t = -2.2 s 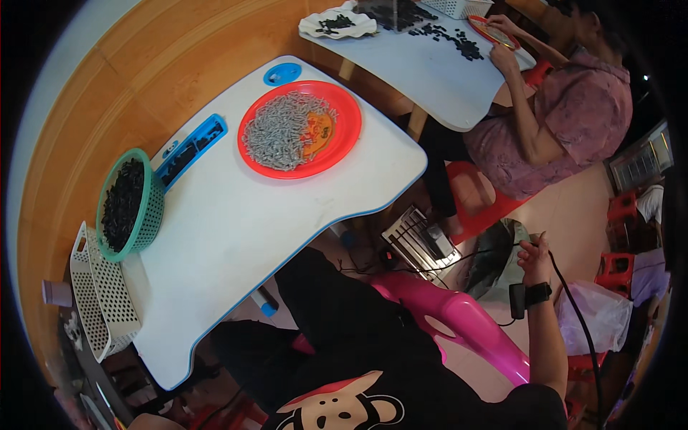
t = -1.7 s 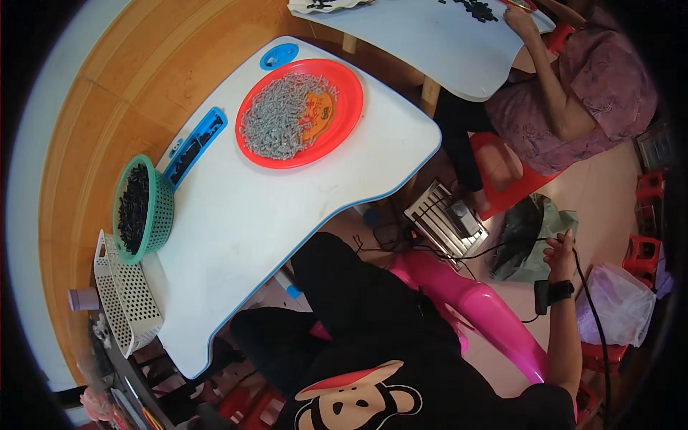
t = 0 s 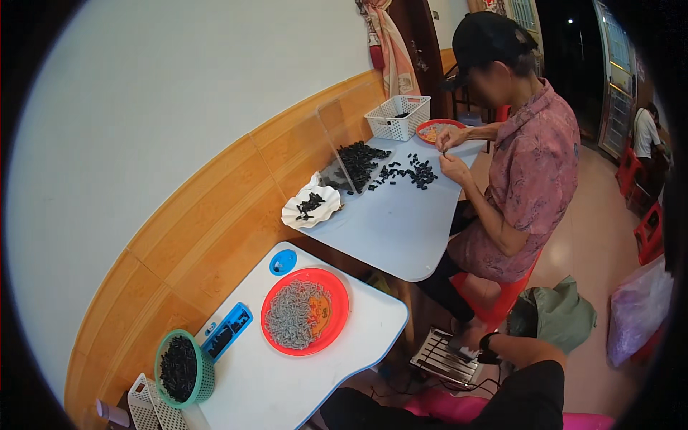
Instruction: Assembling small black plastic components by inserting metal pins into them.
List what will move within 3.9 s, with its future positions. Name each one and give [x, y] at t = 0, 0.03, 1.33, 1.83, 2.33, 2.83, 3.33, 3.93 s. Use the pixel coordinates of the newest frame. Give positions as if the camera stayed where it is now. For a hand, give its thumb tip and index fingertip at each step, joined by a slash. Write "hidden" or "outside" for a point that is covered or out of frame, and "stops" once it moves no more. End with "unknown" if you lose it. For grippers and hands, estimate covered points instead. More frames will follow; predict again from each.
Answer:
right hand: [460, 351]/[462, 347] [454, 355]/[454, 350] outside outside [313, 382]/[310, 375] [231, 387]/[230, 378] [190, 381]/[189, 378] [180, 380]/[182, 377]

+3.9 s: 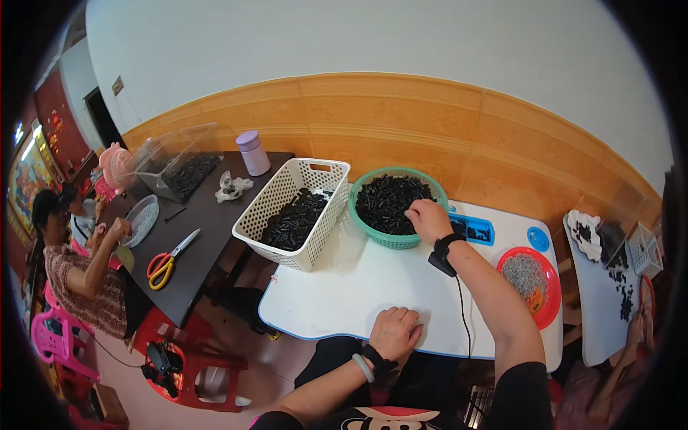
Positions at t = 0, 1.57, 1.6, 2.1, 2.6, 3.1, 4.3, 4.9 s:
small black plastic component: hidden [450, 384] [451, 384] [441, 371] [412, 333] [419, 329] hidden hidden
left hand: [417, 329]/[415, 322] [443, 391]/[448, 372] [443, 392]/[448, 373] [440, 382]/[440, 371] [416, 340]/[422, 328] [421, 332]/[422, 327] [371, 231]/[371, 237] [368, 235]/[367, 227]
right hand: [408, 216]/[411, 216] [483, 371]/[485, 366] [481, 373]/[483, 368] [450, 377]/[451, 369] [499, 329]/[500, 324] [521, 311]/[523, 309] [427, 224]/[421, 225] [429, 230]/[422, 230]

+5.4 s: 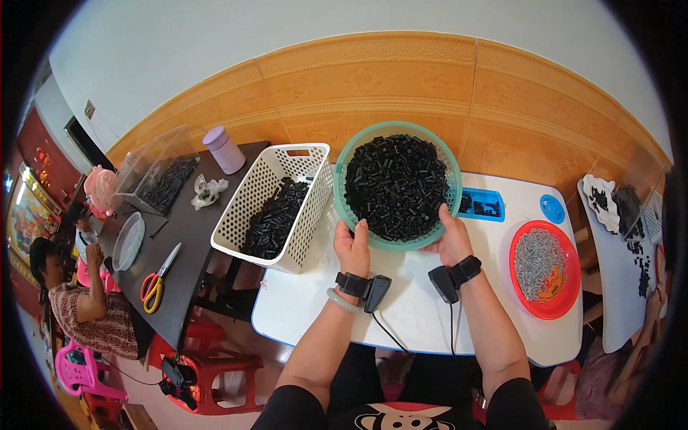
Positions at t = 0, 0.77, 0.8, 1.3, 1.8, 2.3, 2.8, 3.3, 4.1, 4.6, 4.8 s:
left hand: [362, 224]/[360, 213] [349, 220]/[362, 225] [349, 220]/[362, 225] [352, 223]/[367, 227] [355, 224]/[364, 223] [352, 222]/[361, 222] [351, 224]/[361, 219] [351, 223]/[362, 220] [345, 227]/[358, 217] stops

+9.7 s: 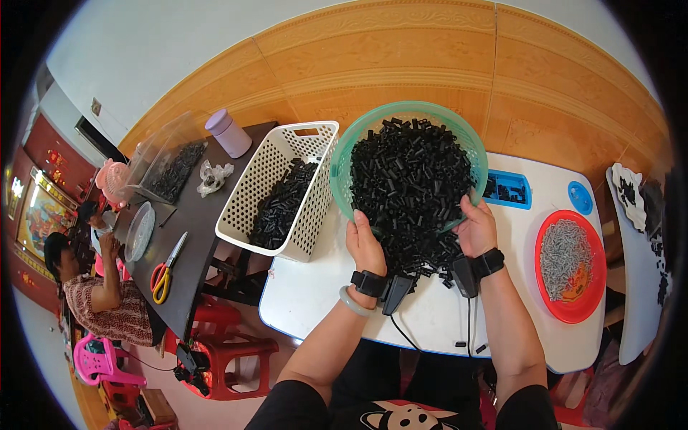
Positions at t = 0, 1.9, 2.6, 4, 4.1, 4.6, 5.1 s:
green plastic colander basket: [409, 171] [422, 161] [428, 163] [418, 168] [415, 168] [408, 169] [406, 165]
left hand: [355, 212]/[370, 216] [351, 213]/[371, 214] [372, 215]/[388, 228] [387, 206]/[379, 202] [376, 208]/[379, 206] [371, 210]/[381, 222] [373, 209]/[379, 215]
right hand: [463, 198]/[460, 186] [474, 193]/[470, 186] [480, 189]/[468, 189] [481, 186]/[467, 187] [479, 187]/[466, 188] [478, 187]/[462, 189] [493, 182]/[466, 187]

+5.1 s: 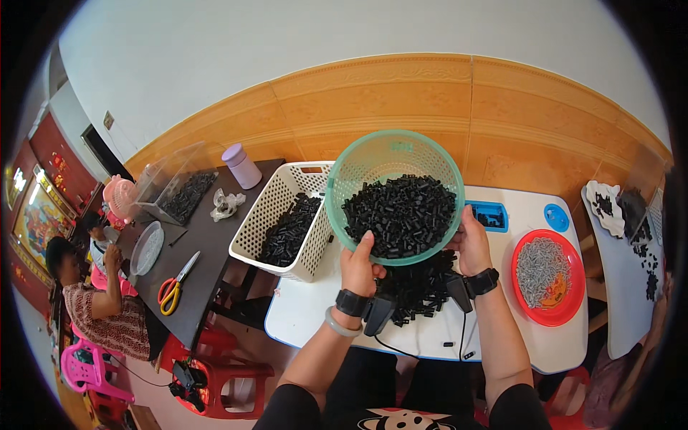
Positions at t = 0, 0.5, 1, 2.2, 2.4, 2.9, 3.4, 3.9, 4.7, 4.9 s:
green plastic colander basket: [394, 198] [362, 204] [288, 214] [266, 230] [270, 230] [268, 227] [281, 224] [317, 205] [377, 194] [378, 194]
left hand: [368, 234]/[372, 239] [312, 235]/[323, 248] [242, 252]/[256, 259] [225, 267]/[242, 270] [230, 267]/[245, 269] [230, 265]/[244, 267] [240, 261]/[253, 266] [276, 236]/[288, 244] [344, 214]/[349, 225] [346, 211]/[351, 226]
right hand: [466, 208]/[445, 215] [460, 211]/[453, 222] [390, 223]/[394, 222] [314, 251]/[310, 233] [318, 261]/[310, 246] [336, 286]/[319, 266] [331, 284]/[308, 263] [368, 305]/[364, 286] [367, 287]/[359, 256] [358, 291]/[348, 263]

